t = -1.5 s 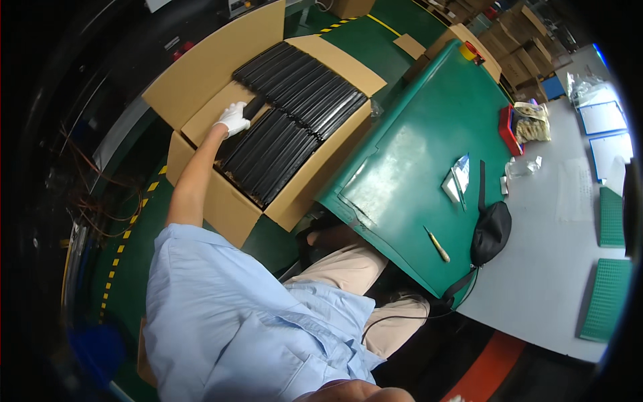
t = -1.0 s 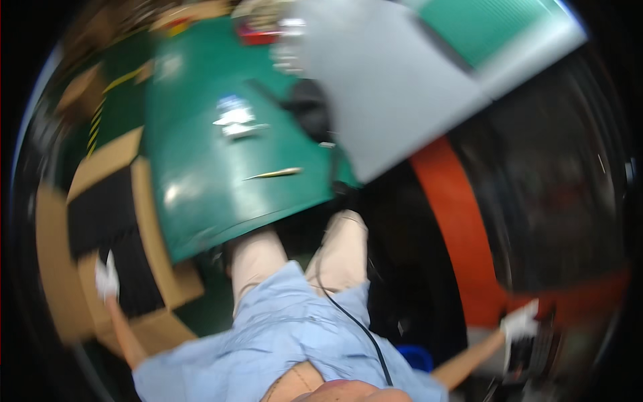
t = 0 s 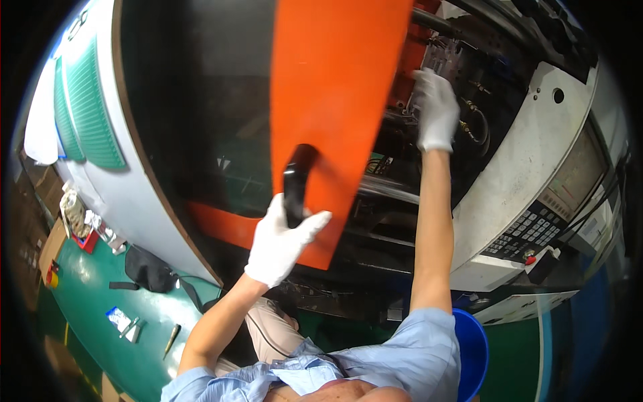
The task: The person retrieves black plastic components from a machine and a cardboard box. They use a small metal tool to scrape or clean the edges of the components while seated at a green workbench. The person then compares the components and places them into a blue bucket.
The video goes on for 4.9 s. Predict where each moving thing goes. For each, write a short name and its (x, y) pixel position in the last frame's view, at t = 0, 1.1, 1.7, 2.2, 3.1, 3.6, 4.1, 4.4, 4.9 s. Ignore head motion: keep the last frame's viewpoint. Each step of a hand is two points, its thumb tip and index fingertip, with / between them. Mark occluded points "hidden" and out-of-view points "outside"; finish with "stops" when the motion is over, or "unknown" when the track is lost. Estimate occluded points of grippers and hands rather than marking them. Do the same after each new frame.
orange sliding machine door: (271, 121) (161, 116) (216, 160) (205, 135) (122, 167) (106, 234) (122, 194) (225, 126) (343, 140)
black plastic grille strip: hidden hidden hidden hidden (346, 63) (348, 63) (372, 68) (396, 86) (543, 261)
black plastic grille strip: hidden hidden hidden hidden (354, 68) (365, 79) (387, 85) (416, 112) (532, 311)
left hand: (325, 217)/(302, 217) (235, 203)/(232, 215) (242, 194)/(240, 213) (239, 190)/(232, 206) (231, 216)/(223, 221) (240, 213)/(231, 216) (244, 214)/(234, 217) (273, 225)/(260, 224) (408, 261)/(403, 250)
right hand: (426, 75)/(419, 74) (385, 25)/(384, 27) (436, 235)/(433, 236) (367, 153)/(379, 161) (357, 37)/(364, 36) (348, 36)/(356, 39) (381, 41)/(380, 48) (408, 47)/(407, 57) (586, 235)/(584, 224)

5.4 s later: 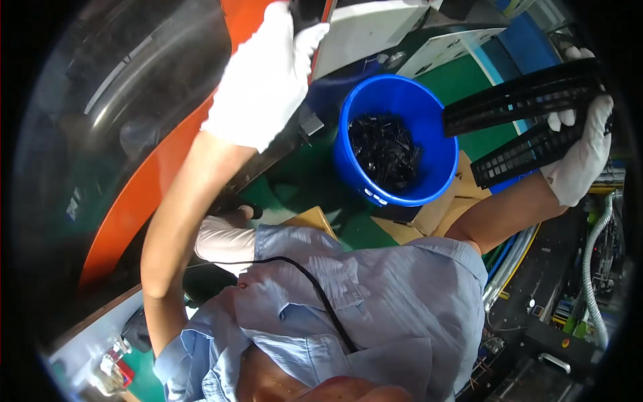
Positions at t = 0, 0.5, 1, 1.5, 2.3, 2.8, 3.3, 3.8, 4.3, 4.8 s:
orange sliding machine door: (136, 121) (90, 194) stops
black plastic grille strip: (522, 95) (319, 98) (227, 334) (280, 347) (266, 344) (263, 346) (261, 333) (263, 327) (257, 331) (263, 343)
black plastic grille strip: (532, 149) (368, 159) (190, 346) (212, 348) stops
slim green utility knife: (191, 374) (191, 374) (191, 374) (191, 374) (175, 358) stops
blue and white plastic packet: (187, 376) (187, 376) (187, 376) (187, 376) (187, 376) (190, 378) (211, 378) (219, 366) (210, 365) (183, 373)
left hand: (314, 38)/(286, 28) (241, 101)/(222, 69) (214, 351)/(205, 356) (257, 367)/(260, 372) (243, 361)/(245, 365) (242, 366)/(250, 371) (245, 356)/(239, 365) (245, 348)/(245, 353) (245, 351)/(244, 355) (244, 362)/(252, 365)
right hand: (603, 95)/(579, 62) (307, 81)/(293, 32) (202, 364)/(179, 358) (244, 362)/(233, 369) (175, 345)/(166, 341) (204, 378)/(198, 369) (242, 374)/(228, 378) (244, 372)/(225, 369) (247, 374)/(222, 373) (202, 377)/(196, 363)

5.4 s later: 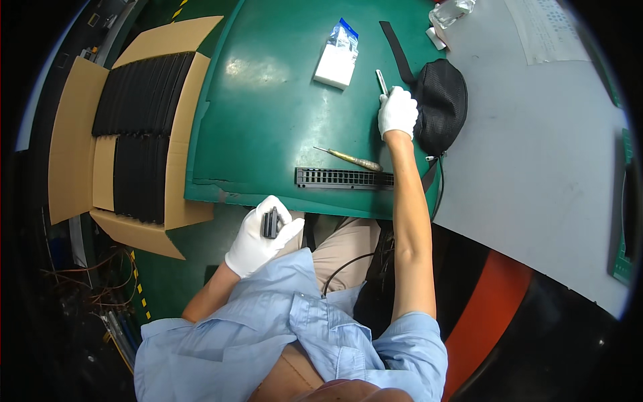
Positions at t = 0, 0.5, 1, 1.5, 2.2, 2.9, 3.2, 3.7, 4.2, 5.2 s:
black plastic grille strip: (270, 223) (277, 230) (279, 244) (284, 284) (282, 253) (303, 265) (310, 268) (316, 267) (322, 278) (282, 261)
slim green utility knife: (384, 88) (335, 62) (339, 67) (339, 67) (339, 67) (339, 67) hidden hidden hidden hidden
yellow-handled metal scraper: (350, 159) (350, 159) (350, 159) (340, 156) (351, 222) (361, 261) (368, 277) (354, 295) (341, 305) (303, 317)
left hand: (297, 225)/(283, 224) (308, 231)/(290, 230) (310, 250)/(291, 248) (316, 278)/(293, 275) (306, 256)/(294, 251) (326, 275)/(318, 270) (332, 279)/(326, 274) (326, 284)/(334, 265) (327, 286)/(337, 271) (290, 236)/(303, 243)
right hand: (382, 96)/(393, 95) (344, 70)/(340, 60) (377, 164)/(379, 152) (349, 167)/(349, 160) (333, 226)/(337, 208) (337, 253)/(337, 242) (344, 270)/(344, 260) (317, 295)/(334, 267) (312, 299)/(332, 273) (287, 318)/(286, 294)

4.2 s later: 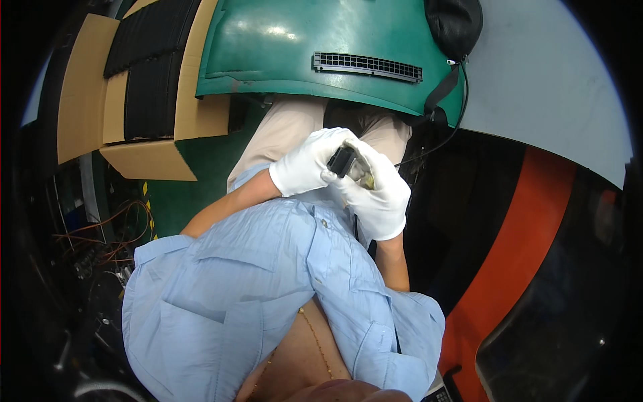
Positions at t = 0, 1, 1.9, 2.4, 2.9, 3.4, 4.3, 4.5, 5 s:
black plastic grille strip: (342, 161) (296, 138) (333, 154) (333, 152) (326, 154) (329, 161) (334, 161) (329, 157) (337, 145)
yellow-handled metal scraper: (365, 178) (317, 195) (360, 160) (354, 168) (346, 170) (355, 168) (357, 168) (353, 166) (362, 198)
left hand: (347, 172)/(359, 151) (305, 104)/(320, 119) (324, 116)/(358, 132) (335, 158)/(354, 138) (333, 159)/(350, 141) (334, 138)/(357, 138) (338, 140)/(359, 141) (332, 135)/(355, 137) (324, 102)/(348, 140)
right hand: (329, 178)/(353, 139) (299, 207)/(298, 167) (318, 170)/(335, 142) (324, 173)/(336, 145) (316, 173)/(331, 146) (322, 175)/(337, 147) (320, 176)/(341, 146) (322, 171)/(338, 142) (324, 186)/(333, 147)

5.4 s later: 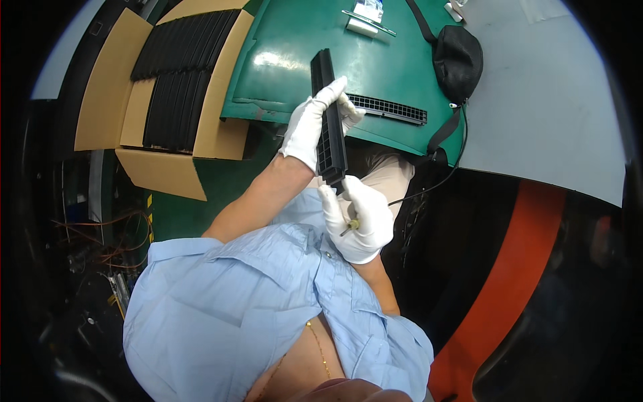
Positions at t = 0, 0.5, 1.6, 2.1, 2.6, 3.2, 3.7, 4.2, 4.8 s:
black plastic grille strip: (329, 123) (323, 100) (316, 152) (311, 156) (309, 197) (314, 201) (332, 169) (328, 180) (329, 192)
yellow-handled metal scraper: (353, 224) (334, 190) (317, 204) (314, 221) (325, 206) (360, 159) (374, 154) (343, 174) (343, 192)
left hand: (340, 83)/(343, 89) (338, 76)/(335, 87) (329, 119)/(327, 144) (317, 118)/(322, 149) (304, 169)/(308, 204) (308, 174)/(306, 214) (328, 137)/(333, 163) (319, 130)/(324, 185) (318, 144)/(330, 197)
right hand: (326, 189)/(346, 175) (306, 188)/(310, 171) (327, 212)/(322, 201) (315, 224)/(321, 217) (330, 210)/(336, 205) (360, 162)/(369, 161) (341, 146)/(345, 131) (354, 182)/(350, 174) (357, 202)/(351, 192)

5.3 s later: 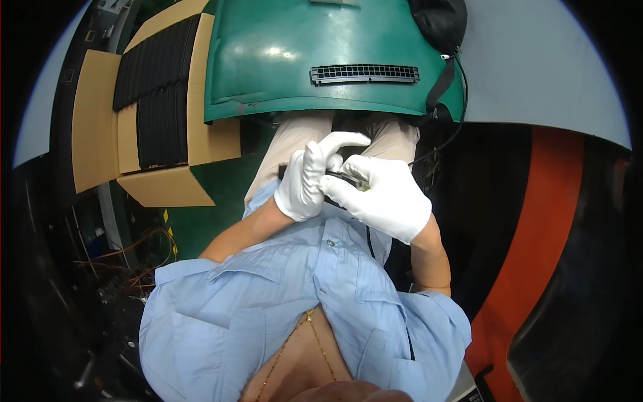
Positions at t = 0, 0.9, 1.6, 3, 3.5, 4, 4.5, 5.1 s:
black plastic grille strip: (327, 178) (300, 131) (301, 143) (316, 163) (317, 169) (279, 157) (264, 81) (265, 45)
yellow-handled metal scraper: (358, 183) (314, 157) (312, 192) (332, 152) (337, 181) (335, 147) (326, 116) (369, 117)
left hand: (316, 141)/(361, 147) (310, 90)/(322, 110) (287, 103)/(306, 138) (302, 117)/(318, 163) (305, 119)/(316, 173) (256, 100)/(284, 159) (266, 56)/(269, 62) (370, 87)/(366, 61)
right hand: (326, 185)/(339, 182) (325, 163)/(320, 157) (319, 195)/(317, 188) (335, 155)/(339, 148) (349, 187)/(343, 176) (317, 165)/(318, 130) (306, 111)/(313, 117) (363, 116)/(353, 119)

